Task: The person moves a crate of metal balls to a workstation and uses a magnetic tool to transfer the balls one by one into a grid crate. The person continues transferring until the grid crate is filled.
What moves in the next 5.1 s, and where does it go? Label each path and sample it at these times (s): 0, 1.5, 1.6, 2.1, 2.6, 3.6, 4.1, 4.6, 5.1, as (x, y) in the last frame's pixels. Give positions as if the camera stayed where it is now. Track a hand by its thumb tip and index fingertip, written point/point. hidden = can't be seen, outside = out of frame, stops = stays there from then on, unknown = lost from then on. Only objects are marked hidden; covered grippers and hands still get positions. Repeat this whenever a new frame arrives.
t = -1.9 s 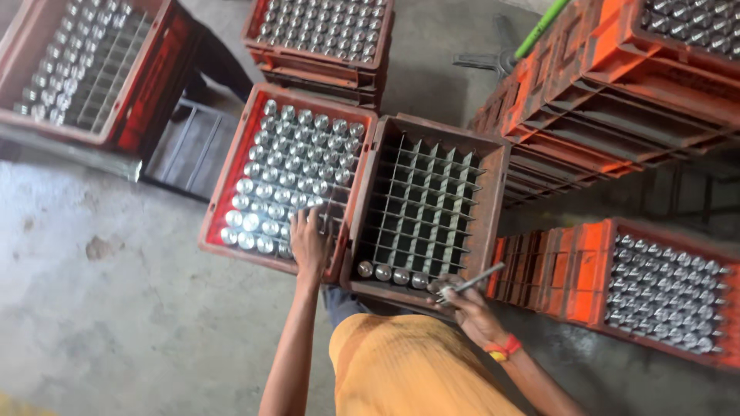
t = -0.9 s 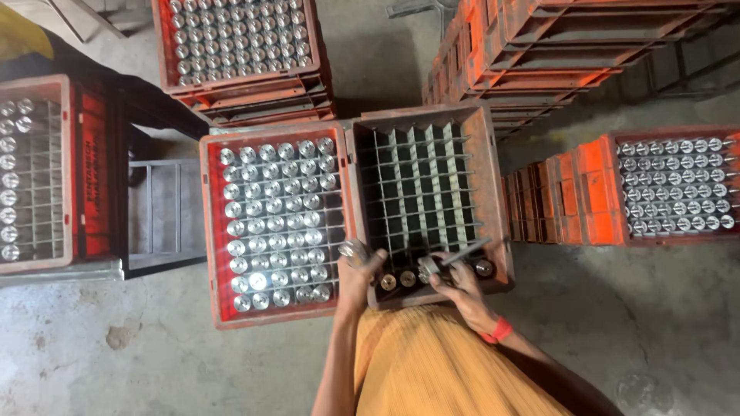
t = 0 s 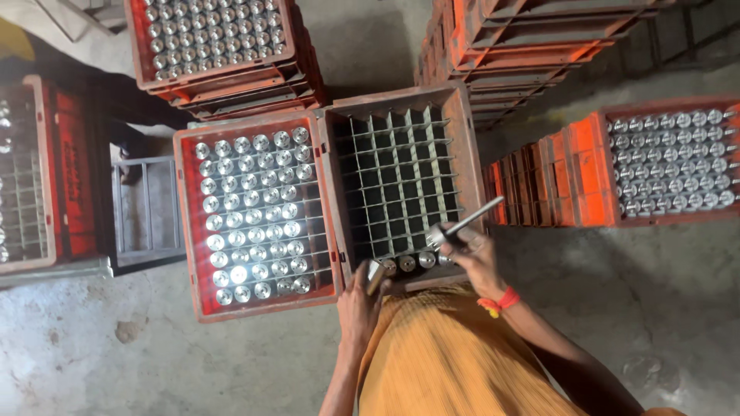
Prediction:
metal pin tool with rod handle: (460, 225) (434, 254) (429, 250) (428, 258) (476, 232) (453, 260) (448, 259) (432, 251) (433, 278)
shiny metal cylinder: (375, 276) hidden (365, 252) stops
shiny metal cylinder: (304, 172) (356, 255) (371, 273) (406, 287) (385, 259) (385, 248) stops
shiny metal cylinder: (302, 154) (302, 154) (302, 154) (302, 154) (302, 154) (301, 153) (276, 206) (395, 285) (406, 297)
left hand: (388, 280)/(365, 260) (380, 251)/(366, 258) (388, 275)/(377, 269) (429, 293)/(418, 273) (378, 272)/(379, 251) (308, 154)/(295, 141) (302, 205)/(279, 190) (419, 296)/(399, 282) (426, 306)/(422, 285)
right hand: (442, 249)/(442, 230) (417, 278)/(417, 258) (412, 279)/(411, 256) (422, 289)/(416, 266) (454, 253)/(457, 235) (432, 281)/(435, 264) (430, 280)/(433, 262) (413, 282)/(411, 262) (424, 311)/(417, 284)

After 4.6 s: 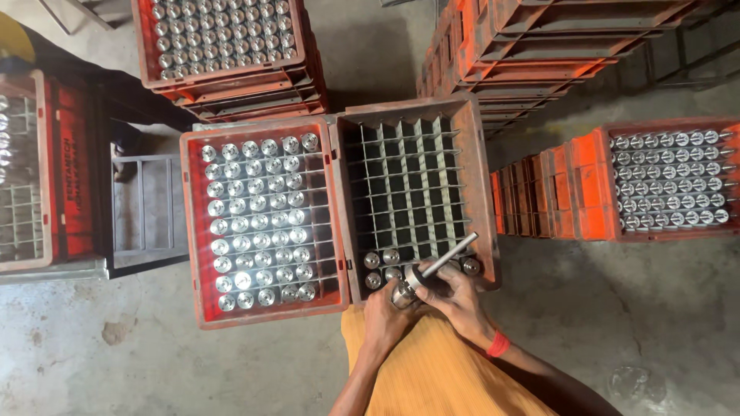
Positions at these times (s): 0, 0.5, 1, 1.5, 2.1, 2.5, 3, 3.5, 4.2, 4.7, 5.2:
metal pin tool with rod handle: (439, 261) (440, 288) (502, 262) (497, 267) (477, 273) (483, 276) (479, 285) (452, 279) (479, 313) (568, 273) (505, 289)
shiny metal cylinder: (404, 295) (415, 307) (421, 292) (412, 264) (414, 262) (408, 255) stops
shiny metal cylinder: (310, 142) (310, 142) (310, 142) (310, 142) (310, 142) (310, 142) (308, 143) (391, 298) (437, 320) (437, 263) (434, 259)
left hand: (424, 305)/(404, 291) (431, 315)/(427, 294) (434, 303)/(422, 280) (393, 278)/(392, 267) (406, 250)/(412, 244) (328, 182)/(308, 156) (316, 145)/(306, 134) (417, 304)/(402, 294) (446, 336)/(443, 314) (425, 287)/(435, 252) (366, 288)/(366, 275)
right hand: (420, 291)/(418, 271) (432, 321)/(425, 293) (467, 286)/(466, 260) (460, 283)/(464, 263) (451, 286)/(448, 266) (457, 288)/(453, 273) (452, 301)/(451, 284) (425, 306)/(426, 280) (462, 332)/(446, 312) (581, 251)/(560, 259) (505, 267)/(495, 277)

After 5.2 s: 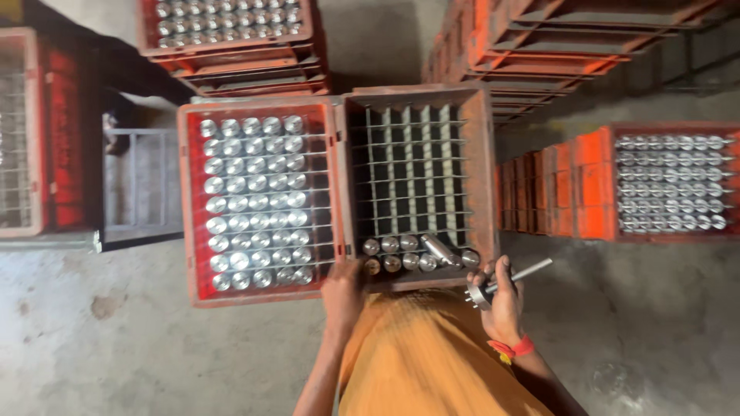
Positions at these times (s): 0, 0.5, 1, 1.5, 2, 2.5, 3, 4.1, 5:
metal pin tool with rod handle: (504, 282) (482, 278) (468, 262) (470, 273) (520, 252) (481, 268) (480, 269) (478, 255) (546, 247)
shiny metal cylinder: (301, 255) (289, 272) (417, 291) (432, 299) (380, 240) (368, 228) stops
shiny metal cylinder: (299, 237) (299, 237) (299, 237) (299, 237) (299, 237) (299, 237) (299, 239) (412, 284) (448, 256)
left hand: (364, 274)/(365, 261) (305, 275)/(282, 262) (439, 307)/(421, 290) (444, 318)/(438, 305) (381, 249)/(366, 224) (342, 266)/(336, 250) (315, 239)/(292, 228) (423, 292)/(411, 275) (429, 266)/(440, 241)
right hand: (505, 259)/(495, 269) (477, 256)/(468, 270) (462, 241)/(450, 260) (457, 256)/(447, 274) (522, 231)/(506, 241) (475, 250)/(464, 245) (472, 252)/(465, 245) (471, 233)/(457, 238) (548, 224)/(539, 225)

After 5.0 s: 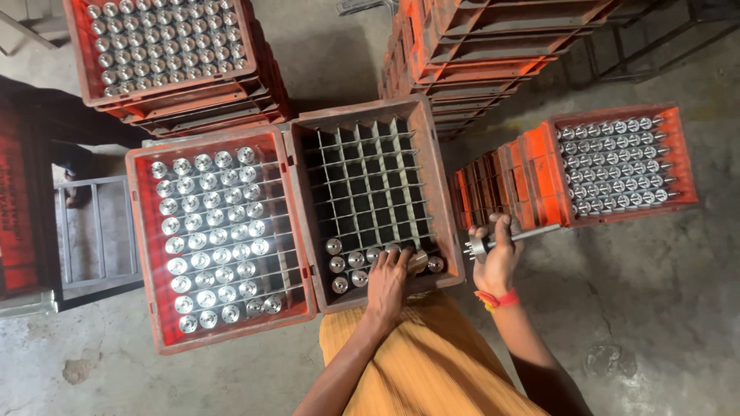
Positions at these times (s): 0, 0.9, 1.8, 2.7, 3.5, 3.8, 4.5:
metal pin tool with rod handle: (506, 240) (443, 267) (437, 267) (519, 264) (438, 274) (433, 279) (434, 282)
shiny metal cylinder: (415, 262) (409, 248) stops
shiny metal cylinder: (272, 305) (273, 299) (399, 299) (429, 248) stops
shiny metal cylinder: (260, 247) (260, 247) (260, 247) (260, 247) (259, 250) (259, 286) (401, 306)
left hand: (401, 275)/(407, 249) (285, 292)/(272, 298) (407, 301)/(396, 285) (411, 276)/(422, 254) (277, 251)/(256, 238) (297, 284)/(279, 272) (419, 313)/(405, 298)
right hand: (504, 218)/(497, 220) (433, 250)/(425, 255) (426, 244)/(416, 258) (517, 244)/(507, 246) (427, 257)/(422, 261) (422, 262)/(419, 264) (416, 263)/(407, 271)

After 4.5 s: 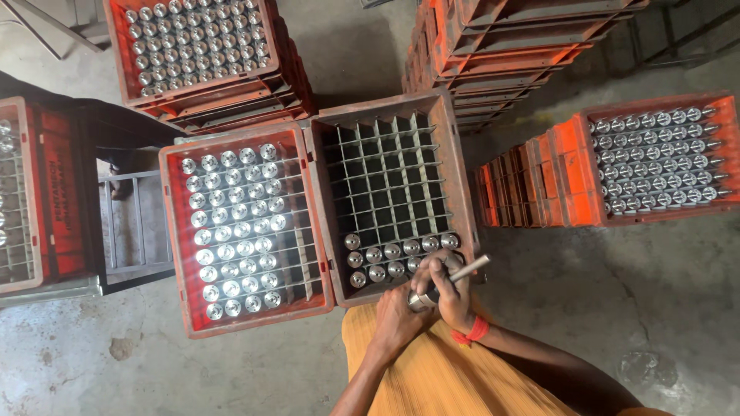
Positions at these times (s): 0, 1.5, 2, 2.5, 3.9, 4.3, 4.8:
metal pin tool with rod handle: (453, 278) (462, 276) (437, 257) (464, 253) (449, 273) (445, 263) (496, 233)
shiny metal cylinder: (419, 302) (367, 240) stops
shiny metal cylinder: (277, 222) (284, 254) (402, 294) (410, 287) (384, 236) stops
shiny metal cylinder: (275, 205) (275, 205) (275, 205) (275, 205) (327, 255) (406, 297) (407, 249)
left hand: (438, 309)/(425, 293) (303, 261)/(283, 250) (418, 300)/(410, 288) (426, 294)/(411, 271) (357, 253)/(349, 257) (430, 310)/(417, 299) (409, 268)/(399, 241)
right hand: (436, 259)/(426, 266) (450, 259)/(445, 261) (423, 238)/(416, 248) (451, 233)/(442, 239) (438, 256)/(432, 259) (430, 245)/(423, 255) (488, 211)/(479, 216)

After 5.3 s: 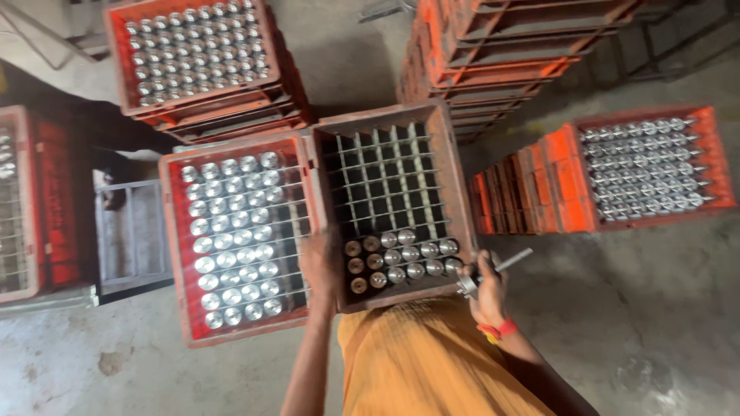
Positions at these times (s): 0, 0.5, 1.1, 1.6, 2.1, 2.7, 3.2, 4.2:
metal pin tool with rod handle: (491, 273) (480, 282) (430, 253) (461, 246) (510, 260) (479, 283) (445, 269) (518, 250)
shiny metal cylinder: (274, 194) (271, 199) (389, 294) (415, 277) (426, 234) stops
shiny metal cylinder: (272, 178) (272, 178) (272, 178) (272, 178) (272, 178) (272, 179) (352, 266) (439, 234)
left hand: (332, 242)/(333, 228) (290, 202)/(270, 190) (400, 299)/(389, 288) (429, 285)/(411, 267) (402, 268)/(412, 249) (292, 180)/(274, 170) (369, 268)/(372, 264) (427, 254)/(433, 227)
right hand: (483, 253)/(476, 256) (474, 263)/(465, 263) (417, 236)/(409, 244) (453, 225)/(444, 233) (506, 240)/(497, 243) (473, 263)/(466, 265) (435, 247)/(428, 253) (516, 232)/(508, 233)

